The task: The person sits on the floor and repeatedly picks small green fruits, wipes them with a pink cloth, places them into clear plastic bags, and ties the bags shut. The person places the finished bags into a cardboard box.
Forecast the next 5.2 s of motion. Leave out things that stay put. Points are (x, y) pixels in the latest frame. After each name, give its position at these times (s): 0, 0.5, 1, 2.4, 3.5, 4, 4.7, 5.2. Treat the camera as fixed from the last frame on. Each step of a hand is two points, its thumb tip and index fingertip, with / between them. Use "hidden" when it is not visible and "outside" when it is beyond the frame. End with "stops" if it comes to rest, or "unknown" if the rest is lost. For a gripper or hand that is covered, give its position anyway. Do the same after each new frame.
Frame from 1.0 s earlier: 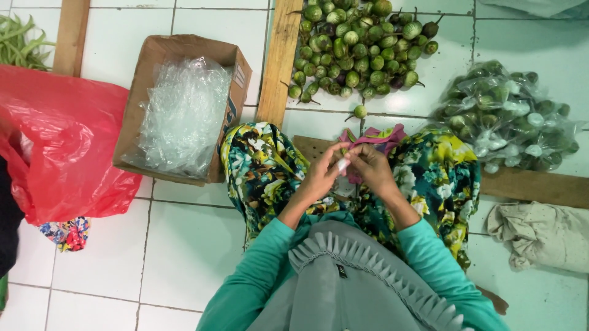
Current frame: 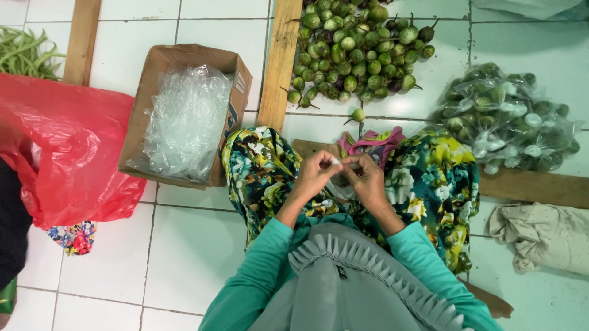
clear plastic bag filled with green fruits: (341, 183) (340, 181) (345, 182) (532, 132) hidden hidden hidden hidden
left hand: (341, 166)/(336, 166) (338, 162)/(336, 159) (340, 163)/(348, 161) (537, 126)/(559, 110) (369, 123)/(375, 116) (229, 134)/(231, 131) (217, 139)/(216, 143) (208, 136)/(210, 139)
right hand: (341, 166)/(342, 159) (352, 168)/(351, 146) (349, 165)/(351, 157) (549, 121)/(548, 109) (377, 126)/(370, 112) (237, 134)/(233, 127) (221, 120)/(229, 122) (234, 113)/(223, 112)

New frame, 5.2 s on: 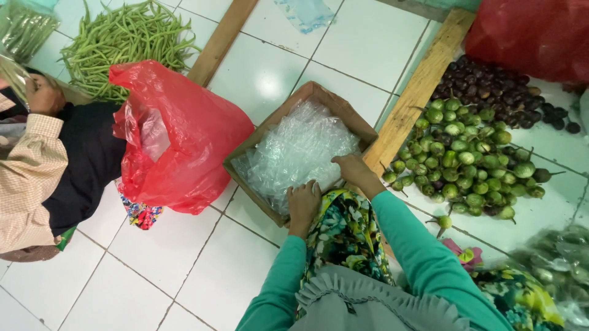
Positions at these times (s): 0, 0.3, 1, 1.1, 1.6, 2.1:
empty clear plastic bag: (329, 165) (358, 155) (424, 209) (421, 203) stops
pink cloth: (463, 255) (463, 255) (463, 258) (455, 257) (450, 256) (462, 265)
left hand: (318, 184)/(314, 183) (319, 186)/(315, 186) (425, 216)/(437, 211) (447, 229)/(456, 225) (443, 229)/(441, 216) (464, 272)/(458, 254)
right hand: (345, 168)/(333, 161) (373, 197)/(359, 182) (429, 254)/(428, 247) (437, 261)/(441, 250) (453, 260)/(454, 249) (476, 256)/(475, 238)

